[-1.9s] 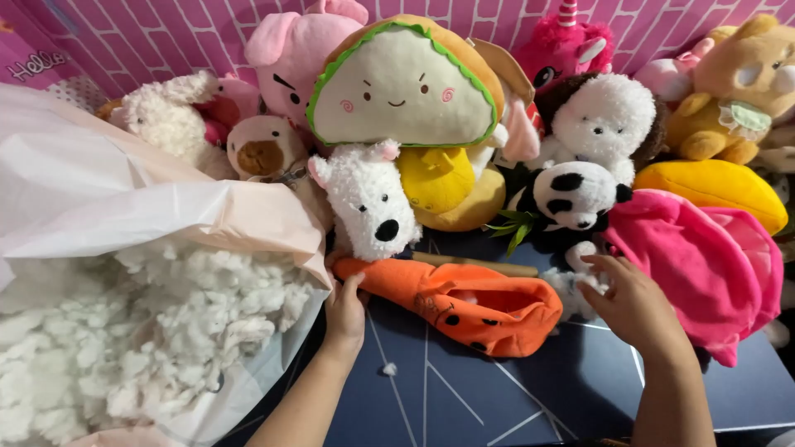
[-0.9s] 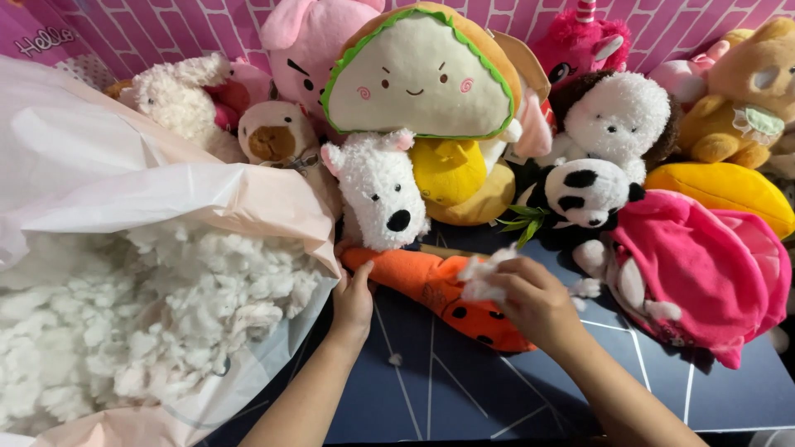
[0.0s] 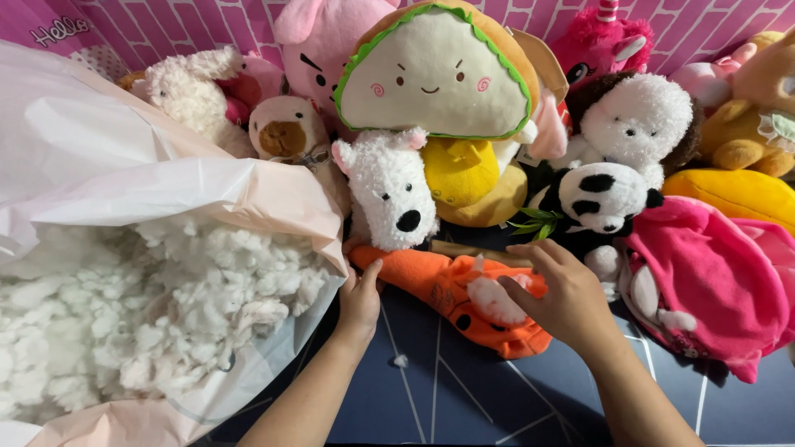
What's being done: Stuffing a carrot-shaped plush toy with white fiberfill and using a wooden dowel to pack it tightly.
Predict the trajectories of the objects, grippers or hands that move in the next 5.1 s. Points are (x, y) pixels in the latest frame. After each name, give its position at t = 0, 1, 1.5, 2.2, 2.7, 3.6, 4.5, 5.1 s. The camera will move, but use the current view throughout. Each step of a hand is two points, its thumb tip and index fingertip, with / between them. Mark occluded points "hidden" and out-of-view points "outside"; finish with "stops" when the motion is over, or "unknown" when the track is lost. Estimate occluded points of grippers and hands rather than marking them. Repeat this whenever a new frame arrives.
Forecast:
small tuft of white fiberfill: (598, 295) (598, 295) (598, 295) (598, 295) (598, 295) (598, 295) (595, 293) (481, 338)
left hand: (377, 254)/(350, 236) (380, 259)/(362, 233) (381, 260)/(366, 237) (412, 289)/(393, 250) (409, 286)/(388, 245) (401, 276)/(357, 228) (395, 273)/(389, 252) (392, 277)/(381, 257)
right hand: (505, 282)/(509, 250) (511, 312)/(516, 313) (479, 304)/(466, 296) (486, 311)/(483, 298) (490, 291)/(485, 266) (485, 302)/(468, 304) (579, 305)/(587, 269) (487, 336)/(474, 341)

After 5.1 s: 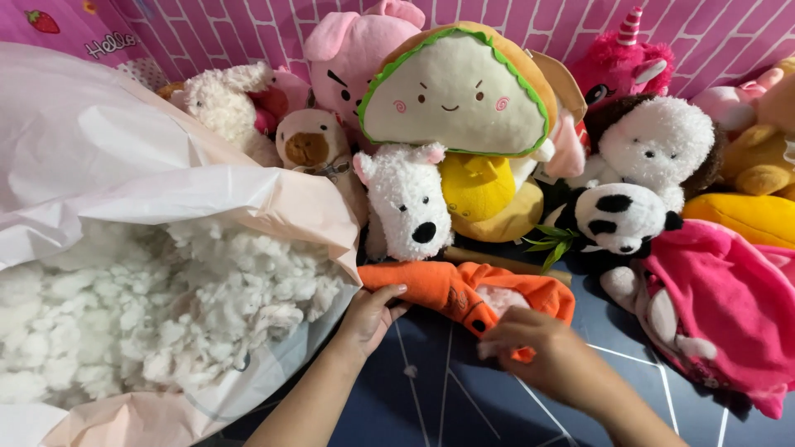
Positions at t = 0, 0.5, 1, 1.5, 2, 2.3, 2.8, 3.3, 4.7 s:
orange carrot plush toy: (470, 299) (475, 305) (471, 301) (467, 298) (469, 297) (468, 297) (465, 299) (474, 297) (477, 316)
wooden dowel: (507, 264) (507, 264) (507, 264) (507, 264) (507, 264) (507, 264) (507, 264) (507, 259) (580, 335)
left hand: (404, 286)/(393, 266) (407, 289)/(400, 280) (406, 291)/(399, 279) (406, 288)/(402, 279) (407, 287)/(403, 280) (409, 288)/(406, 280) (414, 293)/(414, 279) (413, 285)/(405, 264) (407, 289)/(403, 267)
right hand: (495, 349)/(482, 353) (391, 385)/(406, 379) (525, 276)/(521, 288) (487, 289)/(483, 290) (509, 295)/(487, 272) (496, 295)/(488, 299) (485, 308)/(469, 307) (531, 268)/(525, 256) (603, 351)/(595, 335)

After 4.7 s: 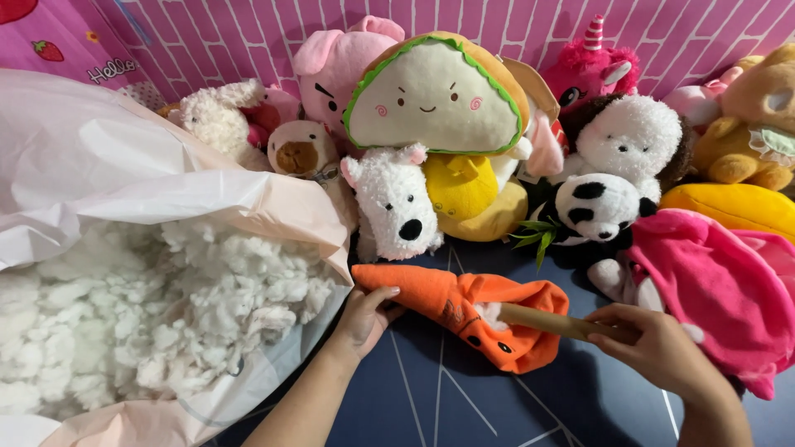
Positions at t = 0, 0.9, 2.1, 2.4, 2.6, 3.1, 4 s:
orange carrot plush toy: (467, 313) (454, 316) (439, 322) (435, 313) (454, 317) (486, 345) (479, 341)
wooden dowel: (569, 327) (504, 322) (484, 335) (483, 328) (523, 335) (566, 352) (549, 357)
left hand: (398, 288)/(394, 269) (429, 303)/(426, 284) (442, 321)/(442, 304) (451, 329)/(461, 293) (462, 352)/(475, 315) (466, 353)/(464, 339) (462, 363)/(450, 303)
right hand: (592, 341)/(584, 326) (518, 333)/(525, 318) (493, 347)/(503, 339) (490, 342)/(500, 334) (535, 348)/(541, 336) (586, 368)/(589, 350) (571, 371)/(569, 356)

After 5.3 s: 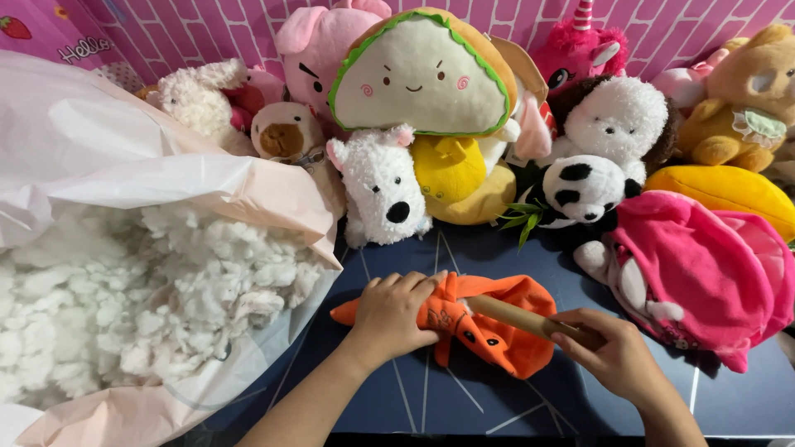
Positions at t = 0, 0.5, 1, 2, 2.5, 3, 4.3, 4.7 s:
orange carrot plush toy: (465, 320) (451, 314) (449, 307) (445, 304) (439, 297) (447, 289) (449, 295) (453, 292)
wooden dowel: (532, 323) (474, 295) (547, 285) (477, 296) (498, 285) (531, 286) (494, 289) (515, 281)
left hand: (438, 335)/(443, 274) (420, 325)/(423, 294) (437, 330)/(422, 275) (424, 318)/(416, 279) (411, 306)/(397, 284) (400, 315)/(405, 258) (424, 308)/(411, 275) (419, 324)/(410, 252)
right hand: (555, 338)/(550, 324) (489, 300)/(489, 284) (577, 291)/(574, 283) (494, 296)/(499, 293) (526, 287)/(522, 280) (555, 280)/(558, 282) (498, 285)/(504, 279) (529, 274)/(534, 270)

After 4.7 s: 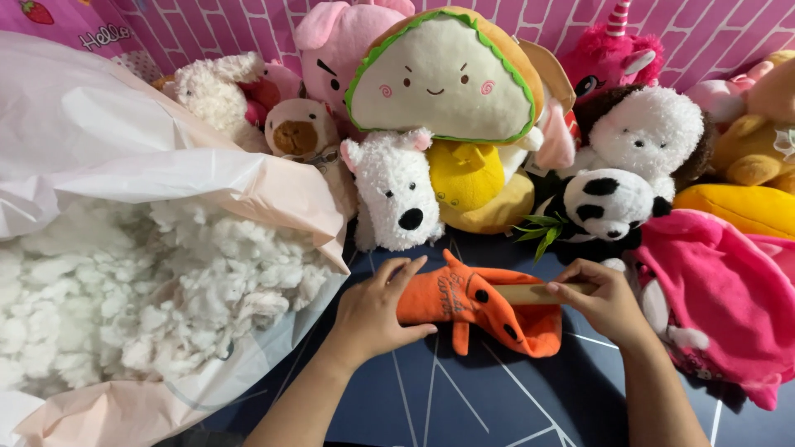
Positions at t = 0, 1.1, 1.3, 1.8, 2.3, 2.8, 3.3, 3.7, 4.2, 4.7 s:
orange carrot plush toy: (467, 303) (482, 319) (469, 309) (462, 308) (463, 307) (461, 300) (453, 295) (453, 299) (452, 300) (458, 304)
wooden dowel: (532, 294) (524, 305) (517, 299) (542, 291) (570, 280) (527, 297) (481, 304) (531, 290) (495, 297) (545, 289)
left hand: (430, 334)/(424, 259) (416, 334)/(426, 295) (417, 329)/(417, 291) (416, 321)/(414, 278) (420, 317)/(418, 272) (422, 321)/(421, 274) (422, 314)/(420, 272) (416, 315)/(419, 265) (422, 315)/(428, 278) (436, 332)/(440, 273)
right hand: (548, 288)/(552, 285) (538, 297)/(544, 294) (527, 294)/(533, 289) (573, 286)/(580, 287) (640, 258)/(640, 270) (565, 267)/(574, 277) (502, 309)/(505, 295) (571, 281)/(577, 284) (513, 291)/(517, 296) (591, 274)/(590, 277)

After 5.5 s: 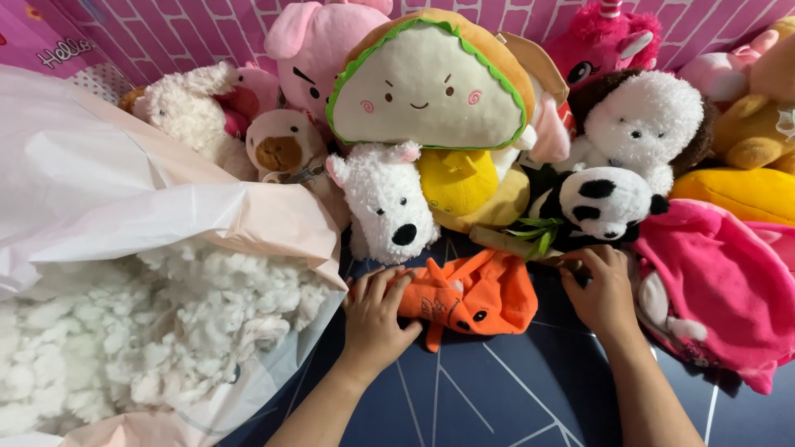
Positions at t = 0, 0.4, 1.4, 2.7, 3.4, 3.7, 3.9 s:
orange carrot plush toy: (452, 298) (453, 300) (451, 304) (482, 307) (483, 289) stops
left hand: (416, 321)/(413, 274) (416, 324)/(420, 282) (413, 321)/(411, 276) (396, 332)/(394, 308) (192, 357)/(159, 322) (154, 353)/(146, 325) (130, 347)/(105, 320)
right hand: (565, 271)/(565, 260) (494, 297)/(484, 269) (518, 298)/(518, 277) (584, 266)/(588, 272) (578, 261)/(575, 270) stops

